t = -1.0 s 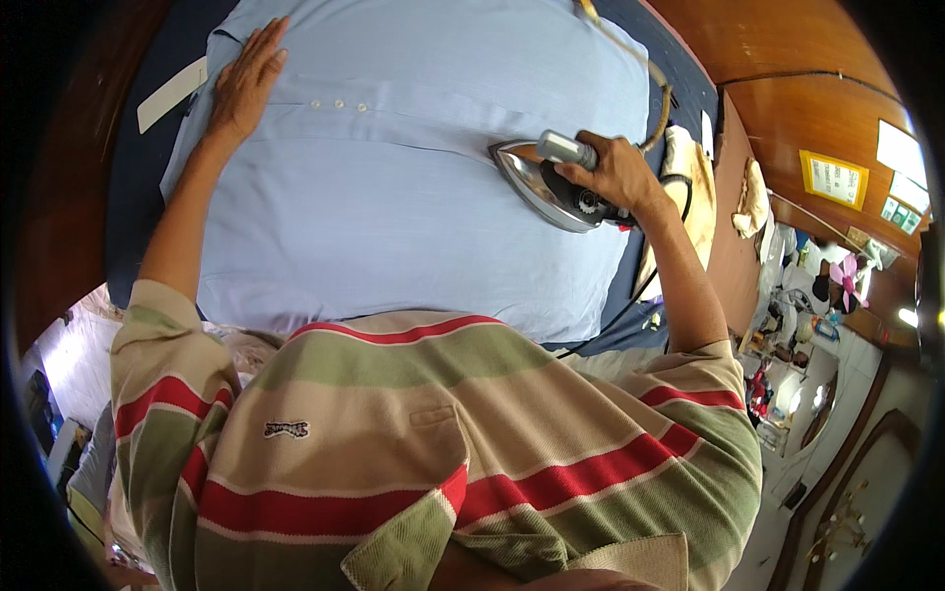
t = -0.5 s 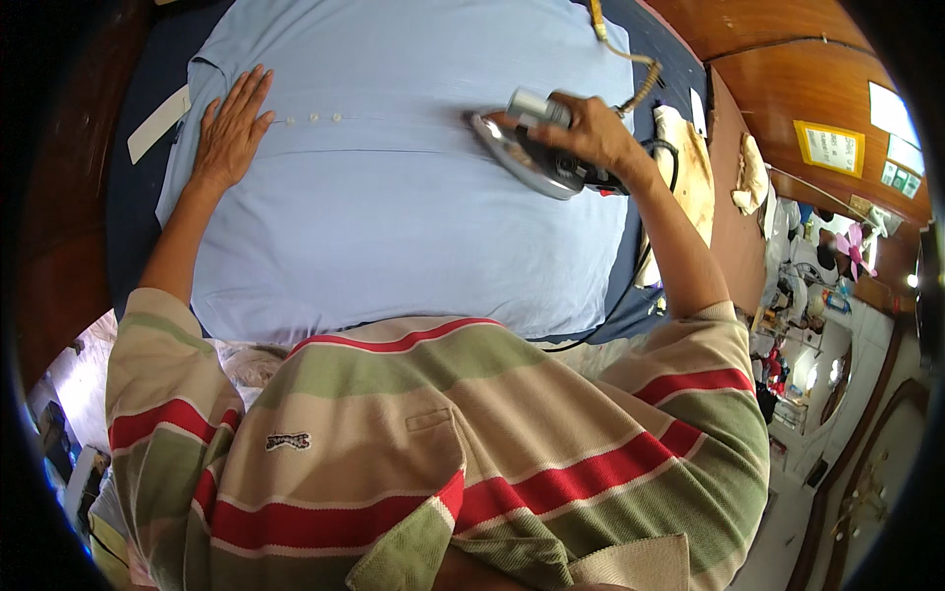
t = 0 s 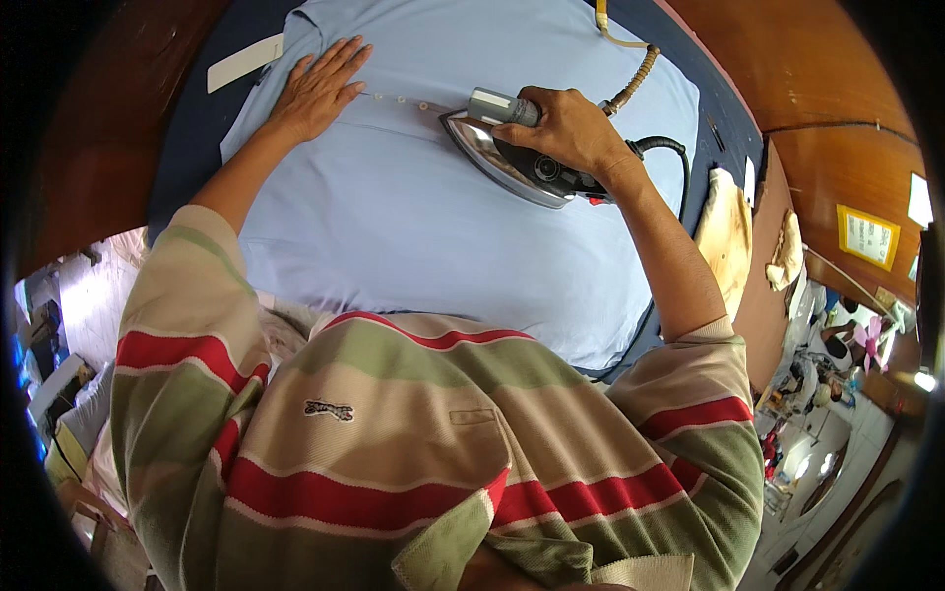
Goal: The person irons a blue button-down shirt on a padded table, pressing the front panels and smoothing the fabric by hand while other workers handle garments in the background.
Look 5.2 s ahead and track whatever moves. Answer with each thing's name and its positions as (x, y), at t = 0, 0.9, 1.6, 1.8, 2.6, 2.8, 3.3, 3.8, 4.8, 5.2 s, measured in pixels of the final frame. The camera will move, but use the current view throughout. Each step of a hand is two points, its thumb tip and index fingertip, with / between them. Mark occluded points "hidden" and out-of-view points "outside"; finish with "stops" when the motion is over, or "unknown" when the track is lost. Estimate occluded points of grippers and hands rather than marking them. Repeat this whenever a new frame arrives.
black and silver steam iron: (520, 154) (422, 173) (342, 153) (343, 152) (382, 101) (382, 113) (473, 199) (700, 297) (724, 273) (724, 273)
right hand: (505, 134)/(529, 116) (396, 123)/(442, 113) (315, 99)/(371, 93) (320, 103)/(376, 93) (358, 41)/(406, 44) (358, 45)/(403, 45) (459, 134)/(497, 122) (713, 254)/(733, 244) unknown

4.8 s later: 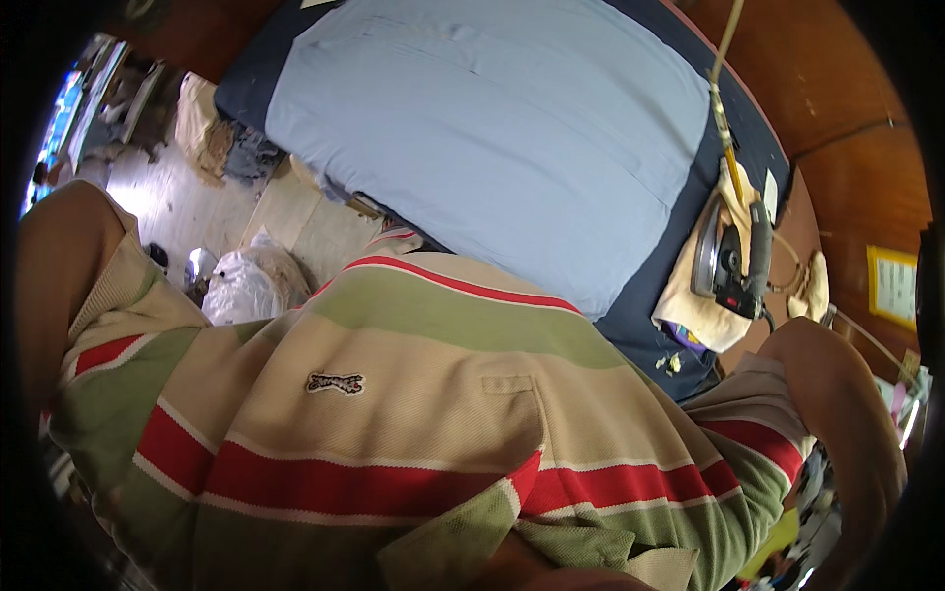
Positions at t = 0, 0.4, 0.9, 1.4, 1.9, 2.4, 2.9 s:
left hand: (553, 342)/(601, 304) (566, 333)/(615, 287) (592, 335)/(666, 272) outside outside outside outside

